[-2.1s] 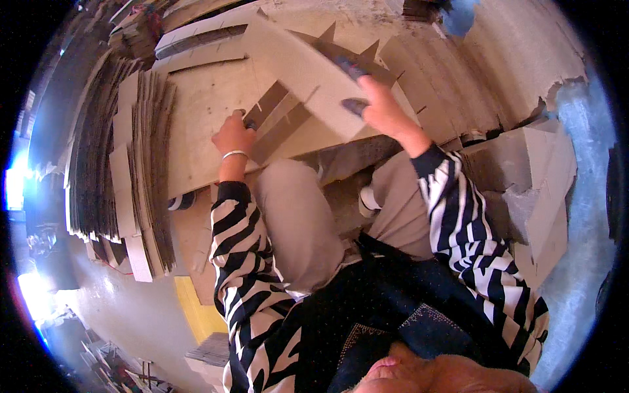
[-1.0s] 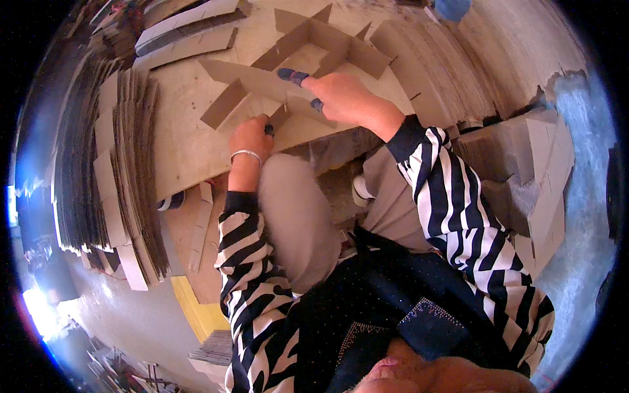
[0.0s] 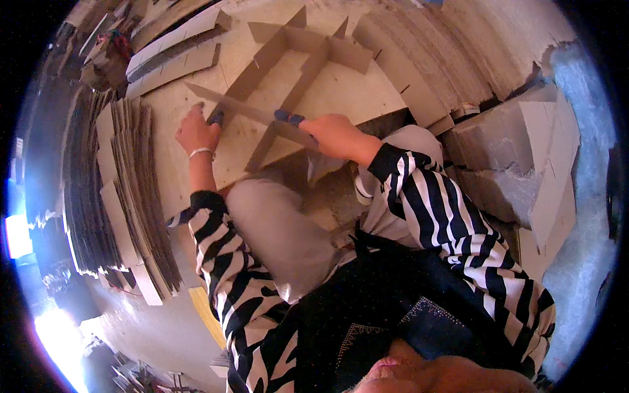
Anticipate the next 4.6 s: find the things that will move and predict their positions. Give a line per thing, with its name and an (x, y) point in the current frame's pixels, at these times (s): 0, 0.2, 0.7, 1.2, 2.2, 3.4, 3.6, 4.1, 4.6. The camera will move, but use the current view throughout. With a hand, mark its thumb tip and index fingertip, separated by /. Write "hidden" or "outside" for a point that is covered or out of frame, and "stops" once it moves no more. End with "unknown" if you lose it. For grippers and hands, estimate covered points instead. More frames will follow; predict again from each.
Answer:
cardboard divider grid: (280, 84) (275, 85) (269, 92) (266, 96) (256, 109) (255, 102) (257, 102) (256, 103) (239, 60)
two-slot cardboard strip: (254, 114) (247, 110) (242, 124) (244, 137) (224, 138) (224, 138) (224, 138) (224, 141) hidden
two-slot cardboard strip: hidden hidden hidden (393, 76) (259, 78) (248, 91) (251, 85) (262, 100) hidden
left hand: (209, 118)/(206, 104) (214, 126)/(214, 119) (213, 135)/(212, 130) (215, 140)/(212, 136) (212, 127)/(210, 122) (249, 127)/(248, 110) (261, 135)/(263, 115) (181, 145)/(178, 135) (227, 124)/(215, 94)
right hand: (319, 137)/(307, 130) (312, 135)/(301, 127) (316, 145)/(305, 140) (310, 147)/(302, 139) (308, 81)/(310, 67) (313, 105)/(300, 98) (316, 100)/(306, 93) (341, 61)/(339, 52) (307, 68)/(294, 65)

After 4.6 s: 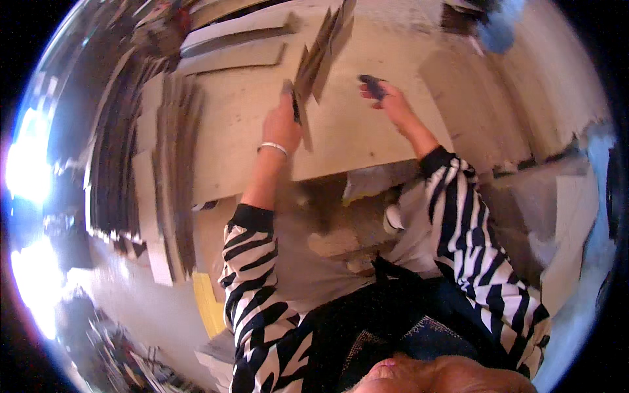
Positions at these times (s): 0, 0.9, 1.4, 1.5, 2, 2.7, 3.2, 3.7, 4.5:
stack of slotted cardboard strips: (232, 57) (232, 57) (236, 58) (243, 73) (243, 71) (241, 87) (255, 103) (259, 110) (265, 111)
left hand: (291, 121)/(285, 88) (210, 143)/(210, 129) (247, 96)/(250, 94) (253, 99)/(253, 95) (271, 111)/(262, 101) (264, 109)/(263, 105) (260, 123)/(266, 119) (267, 131)/(269, 124) (268, 137)/(273, 134)
right hand: (375, 89)/(363, 83) (363, 90)/(360, 93) (309, 59)/(309, 54) (318, 66)/(318, 61) (293, 79)/(306, 65) (298, 83)/(297, 82) (317, 36)/(313, 11) (321, 40)/(319, 23) (335, 37)/(332, 21)

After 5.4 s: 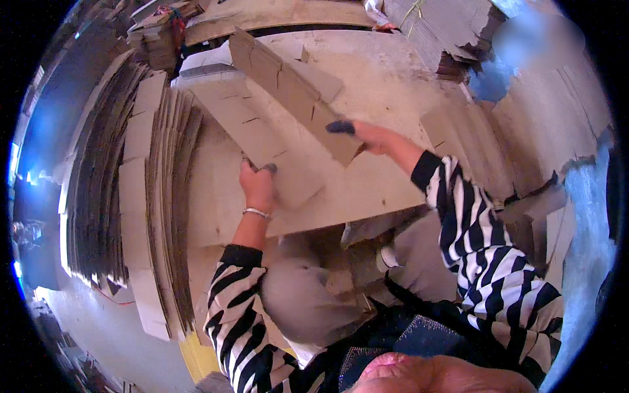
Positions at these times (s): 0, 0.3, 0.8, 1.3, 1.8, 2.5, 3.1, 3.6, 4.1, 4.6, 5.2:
stack of slotted cardboard strips: (254, 133) (276, 134) (271, 150) (285, 148) (244, 147) (251, 162) (239, 185) (236, 181) (247, 190) (247, 162) (232, 144)
bundle of slotted cardboard strips: (293, 95) (293, 130) (314, 162) (307, 152) hidden hidden hidden hidden hidden hidden hidden
three-slot cardboard strip: (310, 77) (310, 77) (310, 77) (310, 77) (310, 77) (301, 57) (263, 185) (271, 177) (259, 182) hidden hidden
left hand: (273, 166)/(266, 156) (284, 174)/(277, 161) (252, 182)/(260, 181) (267, 185)/(273, 184) (208, 222)/(196, 189) (219, 252)/(203, 210) (231, 215)/(226, 199) (235, 209)/(235, 198) (227, 206)/(235, 199) (238, 211)/(219, 191) (224, 205)/(203, 179)
right hand: (331, 129)/(324, 129) (313, 175)/(306, 174) (320, 180)/(312, 181) (315, 190)/(308, 188) (342, 128)/(342, 117) (338, 74)/(341, 63) (297, 188)/(289, 192) (285, 206)/(290, 221) (285, 275)/(288, 285) (289, 292)/(282, 295) (298, 289)/(280, 290)

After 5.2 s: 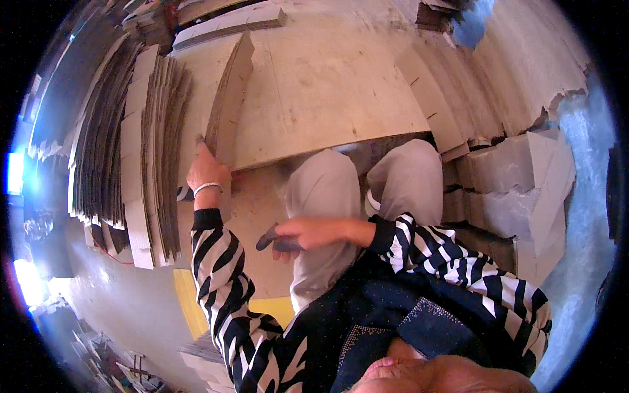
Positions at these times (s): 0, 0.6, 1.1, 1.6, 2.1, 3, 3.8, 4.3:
stack of slotted cardboard strips: (226, 106) (219, 120) (203, 152) (202, 132) (196, 129) (246, 156) stops
two-slot cardboard strip: (427, 96) (427, 96) (427, 96) (427, 96) (418, 76) (293, 89) (296, 109) (321, 96)
three-slot cardboard strip: hidden hidden (208, 153) (191, 139) (182, 135) (218, 143) (302, 165) (315, 158)
left hand: (220, 166)/(200, 141) (213, 184)/(193, 153) (201, 197)/(182, 183) (206, 172)/(192, 165) (193, 173)/(177, 163) (223, 139)/(220, 133) (300, 132)/(300, 130) (240, 163)/(229, 146)
right hand: (286, 249)/(268, 249) (294, 183)/(274, 188) (341, 137)/(314, 150) (382, 121)/(369, 115) (439, 109)/(444, 103) (349, 124)/(342, 116) (341, 134)/(331, 126) (358, 128)/(347, 115)

